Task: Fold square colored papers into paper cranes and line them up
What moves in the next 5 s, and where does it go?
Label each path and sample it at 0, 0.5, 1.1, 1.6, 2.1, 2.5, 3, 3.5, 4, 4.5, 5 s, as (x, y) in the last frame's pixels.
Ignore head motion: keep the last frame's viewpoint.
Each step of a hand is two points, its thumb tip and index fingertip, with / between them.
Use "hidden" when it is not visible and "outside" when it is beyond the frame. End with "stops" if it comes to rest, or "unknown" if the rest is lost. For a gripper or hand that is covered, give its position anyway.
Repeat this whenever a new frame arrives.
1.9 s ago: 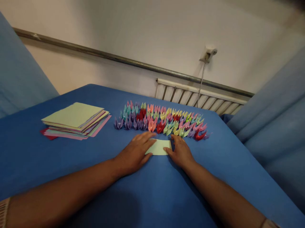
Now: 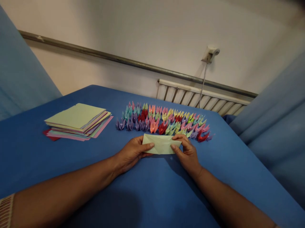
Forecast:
light green origami paper: (162, 144) (162, 146) (161, 145) (162, 147) (161, 145) (160, 143) (159, 146) (161, 147) (162, 146) (167, 153) (164, 148)
left hand: (157, 145)/(158, 140) (157, 144)/(157, 141) (155, 141)/(156, 140) (155, 143)/(152, 145) (151, 143)/(153, 133) (170, 169)/(166, 145) (159, 168)/(151, 142) (167, 173)/(160, 145) (158, 152)/(163, 138) (156, 150)/(162, 148) (157, 150)/(156, 141)
right hand: (173, 145)/(173, 144) (172, 145)/(174, 146) (172, 143)/(176, 148) (171, 142)/(175, 147) (155, 167)/(156, 147) (157, 170)/(156, 147) (155, 168)/(156, 146) (169, 163)/(174, 146) (171, 148)/(171, 137) (186, 139)/(181, 132) (175, 154)/(176, 133)

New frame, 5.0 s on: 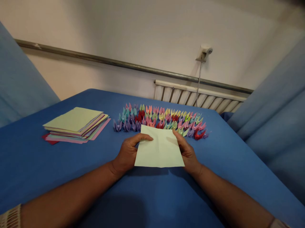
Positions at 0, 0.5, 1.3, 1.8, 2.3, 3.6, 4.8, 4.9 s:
light green origami paper: (160, 148) (163, 137) (163, 136) (162, 142) (161, 142) (158, 144) stops
left hand: (153, 150)/(152, 141) (155, 148)/(157, 144) (155, 140)/(148, 127) (155, 140)/(153, 137) (152, 137)/(152, 138) (149, 143)/(148, 142) (164, 170)/(159, 144) (162, 171)/(158, 146)
right hand: (170, 153)/(172, 133) (169, 150)/(169, 141) (172, 145)/(181, 127) (174, 143)/(172, 146) (173, 144)/(171, 145) (167, 150)/(164, 138) (154, 170)/(155, 146) (156, 168)/(159, 146)

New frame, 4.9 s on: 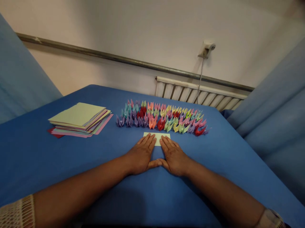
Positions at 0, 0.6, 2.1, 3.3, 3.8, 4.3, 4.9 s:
light green origami paper: (157, 139) (158, 139) (156, 131) (157, 140) stops
left hand: (163, 164)/(159, 140) (151, 143)/(152, 140) (148, 134)/(143, 121) (154, 140)/(155, 136) (155, 141)/(154, 139) (153, 137)/(150, 138) (151, 135)/(149, 134)
right hand: (157, 161)/(160, 141) (163, 141)/(169, 134) (165, 133)/(165, 132) (157, 142)/(156, 139) (156, 143)/(154, 141) (154, 143)/(152, 141) (157, 137)/(158, 142)

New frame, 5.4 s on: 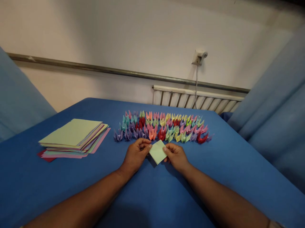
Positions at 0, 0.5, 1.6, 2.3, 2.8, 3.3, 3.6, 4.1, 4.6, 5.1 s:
light green origami paper: (158, 152) (158, 152) (160, 155) (160, 154) (160, 154) (160, 154) (161, 154) (158, 158) (157, 160) (157, 163)
left hand: (153, 145)/(151, 144) (154, 149)/(154, 144) (155, 163)/(159, 156) (156, 160)/(159, 157) (155, 155)/(153, 158) (161, 166)/(162, 159) (160, 162)/(162, 161) (155, 156)/(157, 158) (154, 155)/(159, 156) (153, 161)/(154, 160)
right hand: (162, 147)/(162, 152) (162, 150)/(163, 152) (161, 167)/(160, 157) (165, 158)/(164, 159) (167, 157)/(168, 158) (166, 158)/(162, 158) (168, 154)/(162, 147) (167, 160)/(161, 159) (166, 162)/(161, 162) (162, 164)/(161, 165)

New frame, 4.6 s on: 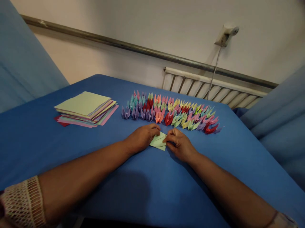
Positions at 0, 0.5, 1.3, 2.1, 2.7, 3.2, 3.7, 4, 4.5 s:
left hand: (156, 136)/(161, 137) (155, 141)/(156, 140) (154, 148)/(155, 145) (154, 144)/(158, 146) (163, 151)/(163, 149) (160, 143)/(159, 142) (151, 144)/(157, 140) (158, 145)/(159, 144) (161, 143)/(159, 142)
right hand: (168, 144)/(162, 143) (164, 145)/(163, 146) (163, 150)/(163, 150) (163, 144)/(157, 142) (167, 143)/(162, 141) (168, 142)/(161, 141) (162, 147)/(158, 138) (165, 148)/(159, 139) (161, 144)/(159, 141)

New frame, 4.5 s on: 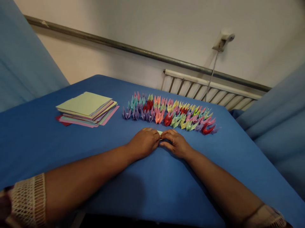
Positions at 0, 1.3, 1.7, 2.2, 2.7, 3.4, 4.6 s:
light green origami paper: (160, 135) (156, 135) (158, 135) (157, 135) (154, 136) (153, 131) (156, 132)
left hand: (160, 142)/(158, 142) (152, 146)/(155, 144) (157, 139)/(156, 140) (158, 139)/(162, 130) (156, 139)/(163, 129) (159, 130)/(157, 130) (158, 129)/(154, 130)
right hand: (160, 144)/(159, 141) (157, 149)/(155, 139) (160, 140)/(159, 140) (158, 138)/(164, 134) (160, 138)/(160, 131) (155, 133)/(158, 135) (153, 136)/(154, 133)

